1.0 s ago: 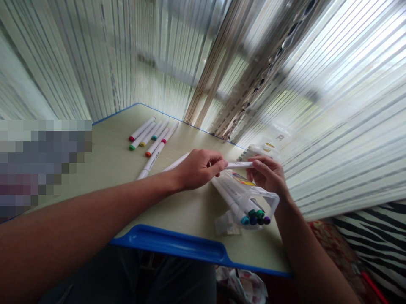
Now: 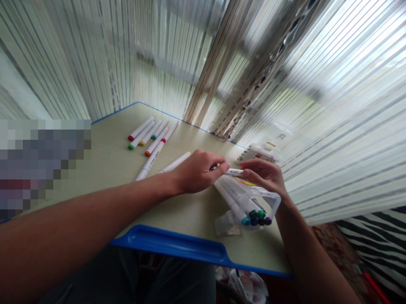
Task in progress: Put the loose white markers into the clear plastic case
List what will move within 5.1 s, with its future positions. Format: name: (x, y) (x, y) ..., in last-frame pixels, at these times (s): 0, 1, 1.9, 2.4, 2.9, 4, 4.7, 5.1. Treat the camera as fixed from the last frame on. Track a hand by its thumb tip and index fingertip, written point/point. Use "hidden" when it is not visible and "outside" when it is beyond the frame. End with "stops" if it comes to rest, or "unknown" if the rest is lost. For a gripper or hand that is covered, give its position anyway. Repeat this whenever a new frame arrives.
right hand: (242, 171)/(240, 167) (240, 170)/(238, 169) (240, 169)/(236, 170) (240, 169)/(236, 171) stops

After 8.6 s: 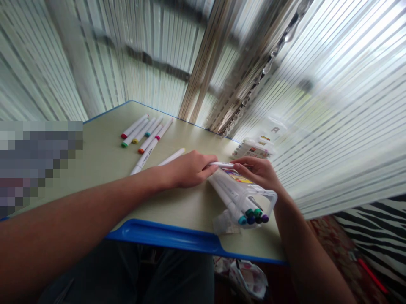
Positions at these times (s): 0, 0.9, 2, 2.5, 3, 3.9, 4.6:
left hand: (219, 169)/(215, 172) (219, 171)/(216, 173) (218, 173)/(216, 175) (218, 173)/(214, 176) (219, 173)/(215, 176) (218, 176)/(214, 177) (216, 178)/(215, 177)

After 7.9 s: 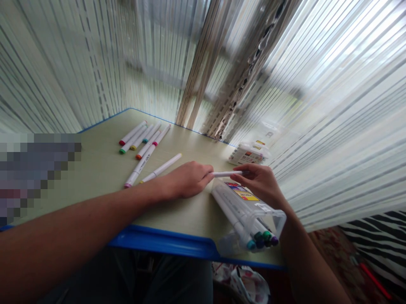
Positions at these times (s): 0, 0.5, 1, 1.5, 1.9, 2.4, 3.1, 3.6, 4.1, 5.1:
white marker with blue end: (226, 174) (223, 171) (225, 168) (227, 163) (236, 165) (236, 166) (232, 162) (235, 164) (242, 167) (243, 169)
left hand: (214, 176)/(209, 182) (213, 172)/(212, 173) (212, 169)/(212, 171) (217, 163)/(218, 161) (229, 174)/(236, 159) (231, 172)/(236, 161) (211, 158)/(215, 157) (226, 160)/(232, 156) (225, 181)/(244, 162) (226, 181)/(246, 164)
right hand: (230, 177)/(232, 173) (233, 170)/(233, 175) (235, 169)/(234, 167) (238, 167)/(235, 165) (242, 168)/(236, 166) (243, 169)/(238, 166) (244, 168)/(244, 162) (247, 166)/(244, 164) (248, 169)/(244, 167) (249, 170)/(245, 168)

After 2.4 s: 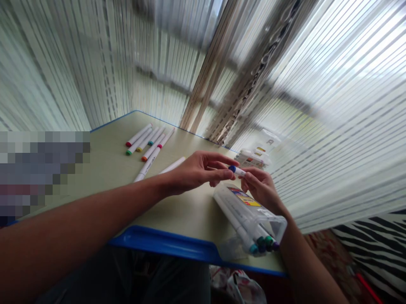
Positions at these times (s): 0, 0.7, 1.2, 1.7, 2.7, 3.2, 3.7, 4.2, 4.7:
left hand: (235, 177)/(240, 167) (215, 163)/(219, 161) (230, 166)/(236, 162) (230, 186)/(248, 168) (231, 186)/(250, 170) (229, 186)/(249, 171) (230, 173)/(239, 172) (220, 176)/(222, 175) (219, 173)/(224, 172)
right hand: (245, 174)/(240, 172) (246, 174)/(246, 168) (249, 172)/(246, 169) (251, 175)/(246, 173) (251, 176)/(247, 174) (251, 176)/(247, 174) (253, 174)/(249, 172) (251, 179)/(251, 170) (243, 180)/(243, 168)

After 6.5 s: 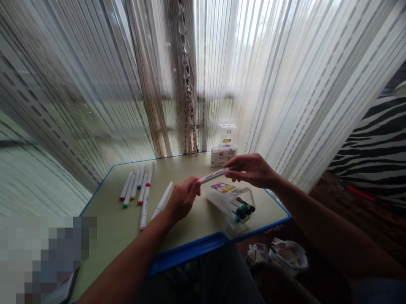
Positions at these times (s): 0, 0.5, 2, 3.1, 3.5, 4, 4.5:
white marker with blue end: (213, 176) (280, 175) (233, 204) (228, 197) stops
left hand: (201, 183)/(203, 189) (204, 187)/(205, 185) (204, 192)/(206, 186) (205, 193)/(207, 187) (200, 187)/(200, 183) (196, 184)/(194, 180) (194, 184)/(193, 181)
right hand: (226, 178)/(223, 170) (299, 172)/(301, 168) (243, 213)/(239, 204) unknown

